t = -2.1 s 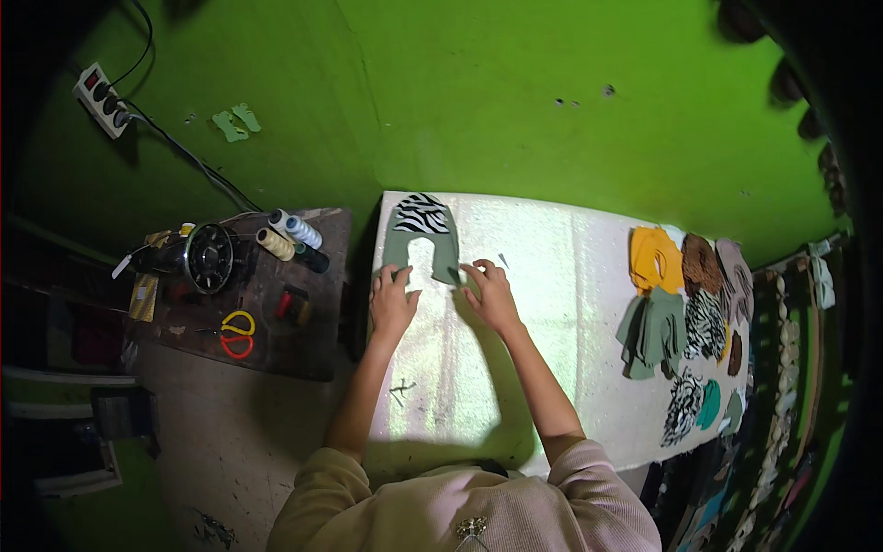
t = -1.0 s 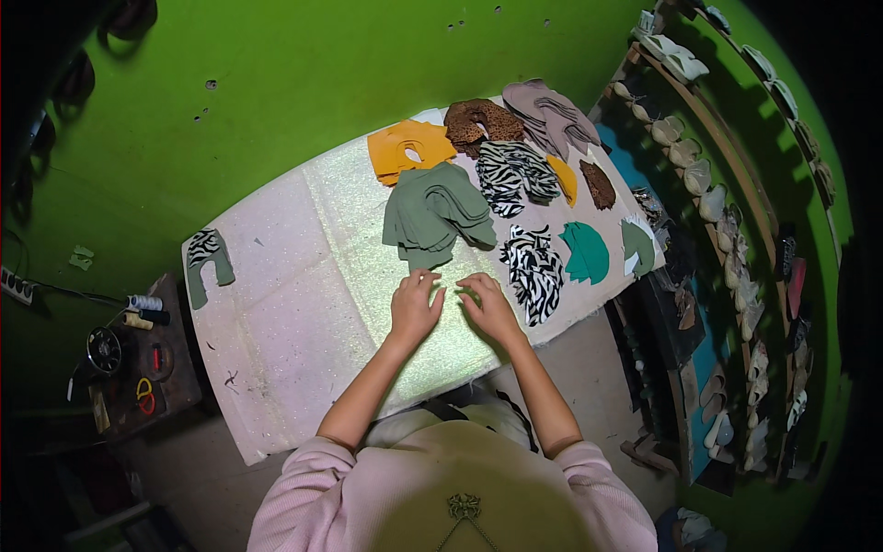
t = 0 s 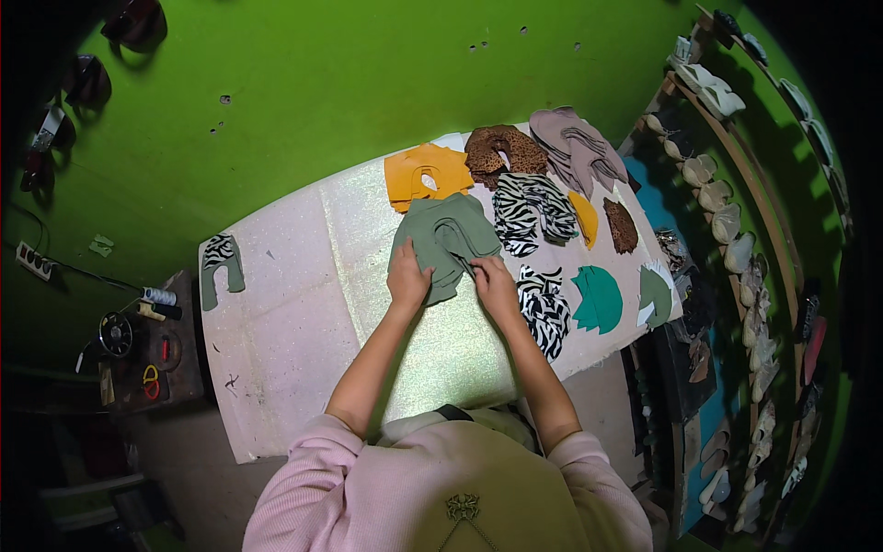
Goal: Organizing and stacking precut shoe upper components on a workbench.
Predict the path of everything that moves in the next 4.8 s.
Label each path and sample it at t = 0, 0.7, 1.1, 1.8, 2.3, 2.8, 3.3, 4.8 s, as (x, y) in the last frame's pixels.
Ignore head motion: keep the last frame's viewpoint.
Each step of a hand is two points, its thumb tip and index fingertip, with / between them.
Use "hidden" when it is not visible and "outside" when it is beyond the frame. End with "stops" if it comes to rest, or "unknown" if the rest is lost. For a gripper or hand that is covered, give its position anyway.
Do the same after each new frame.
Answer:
green U-shaped shoe upper piece: (450, 232) (440, 222) (446, 238) (434, 327) (439, 349) (434, 344) stops
left hand: (431, 270)/(407, 238) (435, 272)/(411, 225) (434, 265)/(421, 238) (403, 328)/(396, 325) (415, 359)/(415, 344) (406, 359)/(404, 342) (483, 352)/(489, 336) (522, 329)/(518, 323)
right hand: (478, 269)/(474, 262) (466, 231)/(450, 197) (470, 234)/(467, 221) (480, 329)/(479, 320) (467, 341)/(464, 336) (466, 348)/(462, 338) (497, 350)/(497, 341) (529, 348)/(552, 329)

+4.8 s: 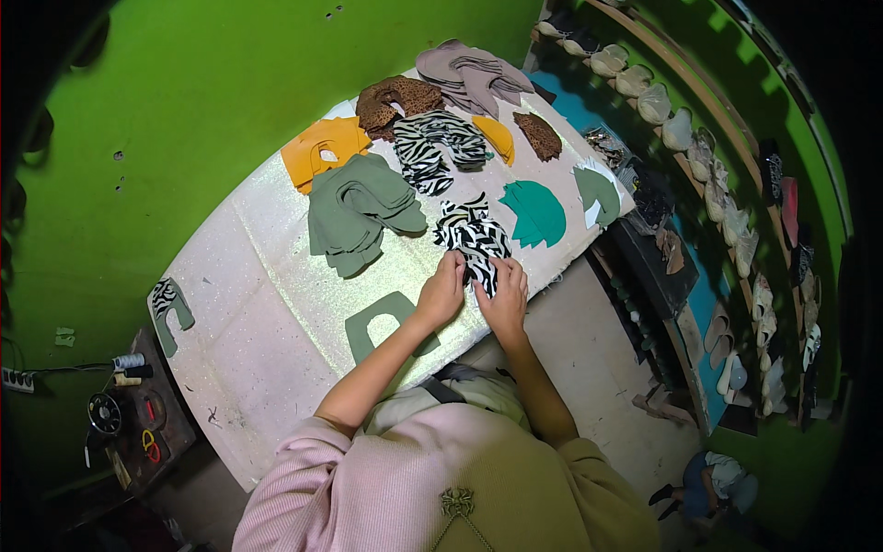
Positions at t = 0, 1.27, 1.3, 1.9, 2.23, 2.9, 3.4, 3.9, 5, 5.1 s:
zebra-print toe cap piece: (480, 269) (365, 311) (364, 313) (364, 306) (363, 307) (369, 298) stops
left hand: (461, 266)/(457, 261) (380, 347)/(375, 334) (382, 347)/(375, 333) (379, 337)/(369, 318) (379, 338)/(371, 319) (377, 342)/(363, 318) (376, 341)/(361, 316) (376, 341)/(361, 317) (374, 336)/(368, 314) (379, 332)/(376, 309)
right hand: (477, 284)/(494, 257) (383, 316)/(362, 301) (383, 316)/(363, 301) (381, 310)/(361, 295) (383, 313)/(363, 297) (411, 304)/(402, 288) (410, 305)/(402, 286) (409, 305)/(402, 287) (387, 336)/(376, 302) (393, 334)/(382, 299)

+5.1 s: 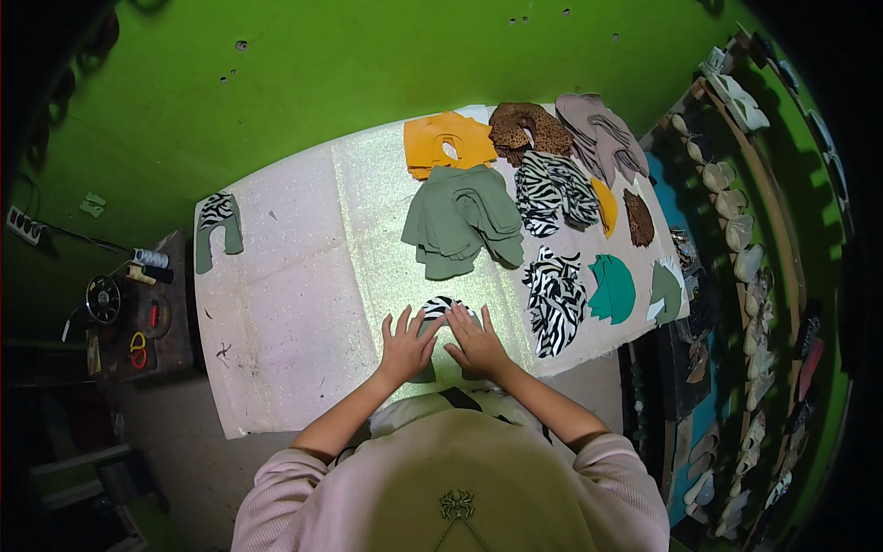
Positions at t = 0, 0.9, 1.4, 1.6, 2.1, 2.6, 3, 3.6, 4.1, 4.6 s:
left hand: (432, 340)/(440, 317) (446, 336)/(449, 312) (454, 336)/(454, 309) (451, 336)/(455, 310) (450, 333)/(455, 308) (448, 333)/(443, 300) (443, 338)/(441, 304) (422, 340)/(431, 306) unknown
right hand: (446, 347)/(449, 311) (456, 348)/(456, 313) (459, 360)/(461, 324) (461, 367)/(463, 333) (478, 390)/(468, 366) (443, 340)/(442, 304) (441, 329)/(450, 298) (438, 338)/(437, 308) (440, 336)/(438, 309) unknown

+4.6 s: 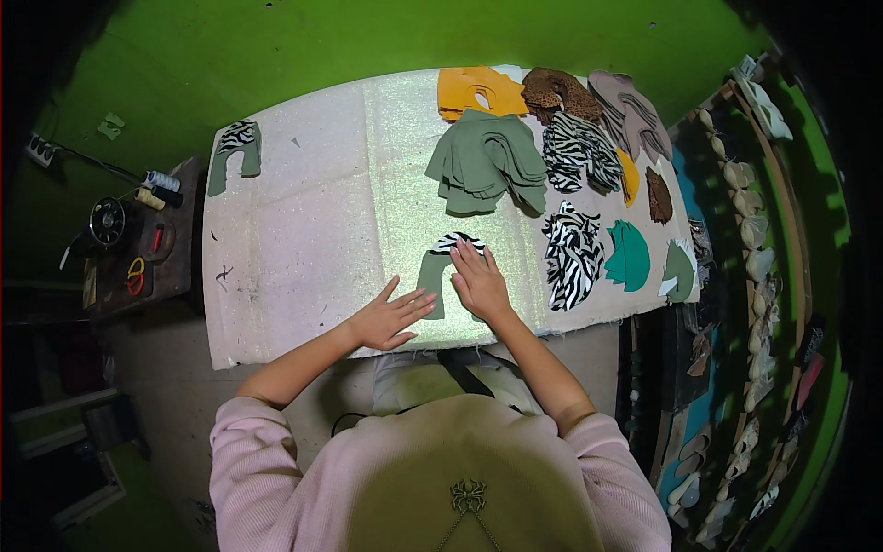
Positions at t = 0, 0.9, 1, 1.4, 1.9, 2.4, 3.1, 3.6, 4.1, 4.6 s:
green U-shaped shoe upper piece: (444, 262) (444, 262) (444, 262) (456, 260) (464, 259) (455, 255) (276, 263) (213, 254) (211, 201) (221, 168)
zebra-print toe cap piece: (457, 244) (457, 244) (457, 244) (456, 246) (462, 245) (458, 240) (315, 232) (253, 230) (241, 186) (243, 159)
left hand: (412, 334)/(433, 304) (432, 252)/(421, 242) (433, 254)/(423, 247) (435, 255)/(424, 253) (432, 255)/(425, 253) (431, 252)/(426, 250) (295, 249)/(295, 247) (241, 245)/(241, 242) (232, 201)/(232, 201) (232, 174)/(236, 170)

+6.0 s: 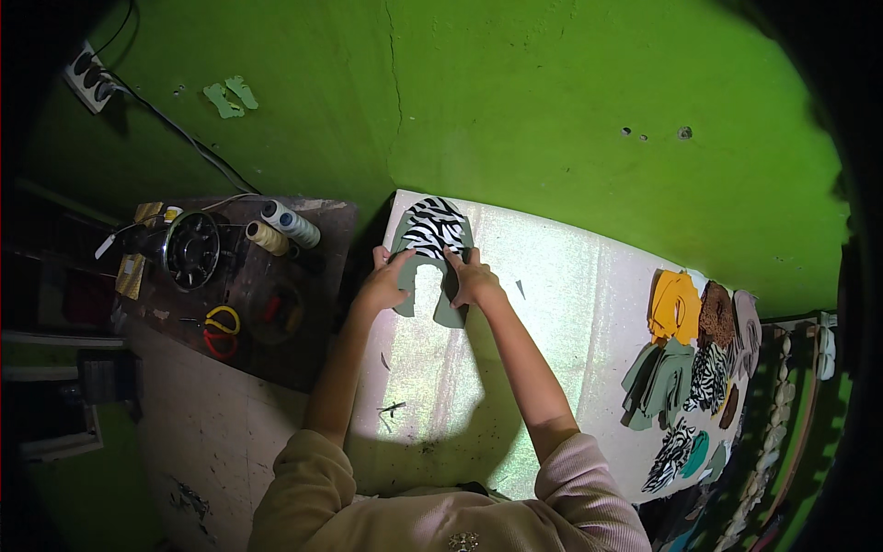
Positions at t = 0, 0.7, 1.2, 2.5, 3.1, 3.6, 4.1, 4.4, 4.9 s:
green U-shaped shoe upper piece: hidden hidden hidden (666, 358) (663, 352) (666, 366) (674, 408) (660, 438) (631, 463)
left hand: (404, 293)/(410, 250) (454, 367)/(450, 342) (527, 420)/(533, 399) (638, 375)/(645, 347) (633, 373)/(641, 344) (642, 373)/(645, 365) (651, 394)/(654, 391) (639, 428)/(648, 420) (609, 457)/(610, 452)
right hand: (459, 311)/(447, 249) (494, 369)/(500, 349) (556, 423)/(565, 409) (669, 382)/(672, 370) (663, 360)/(676, 344) (670, 372)/(677, 368) (685, 413)/(692, 410) (673, 440)/(680, 436) (642, 468)/(646, 461)

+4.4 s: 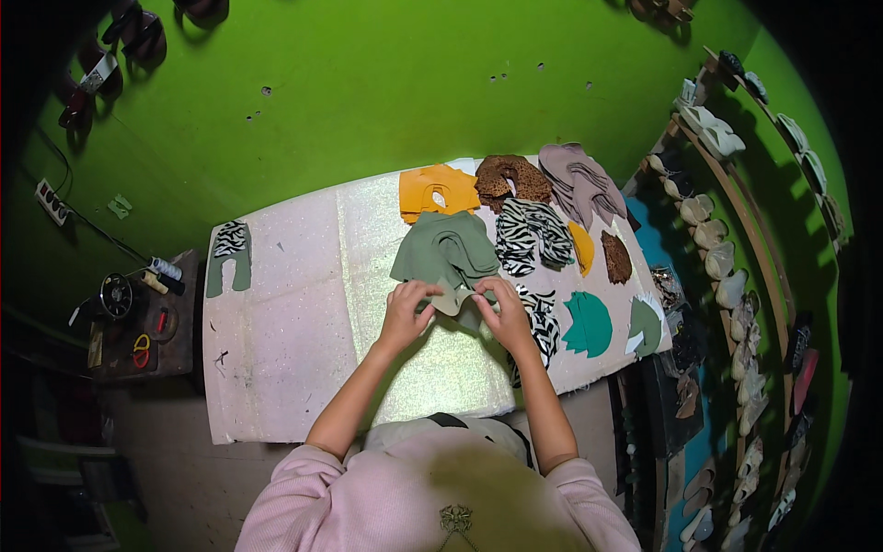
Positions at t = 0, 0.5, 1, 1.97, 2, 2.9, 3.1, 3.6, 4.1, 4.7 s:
green U-shaped shoe upper piece: (453, 302) (437, 347) stops
zebra-print toe cap piece: hidden hidden hidden hidden hidden (520, 350) (520, 350) (522, 348) (520, 356) (477, 350)
left hand: (432, 308)/(436, 295) (408, 348)/(406, 343) (409, 346)/(413, 340) (497, 363)/(503, 340) (499, 362)/(506, 338) (512, 349)/(516, 338) (508, 350)/(515, 339) (507, 356)/(515, 333) (502, 364)/(515, 330) (454, 343)/(454, 341)
right hand: (475, 298)/(481, 289) (467, 350)/(470, 341) (463, 347)/(459, 341) (520, 364)/(527, 350) (525, 364)/(534, 349) (522, 364)/(537, 345) (520, 366)/(535, 344) (524, 366)/(540, 336) (523, 378)/(538, 343) (486, 363)/(495, 339)

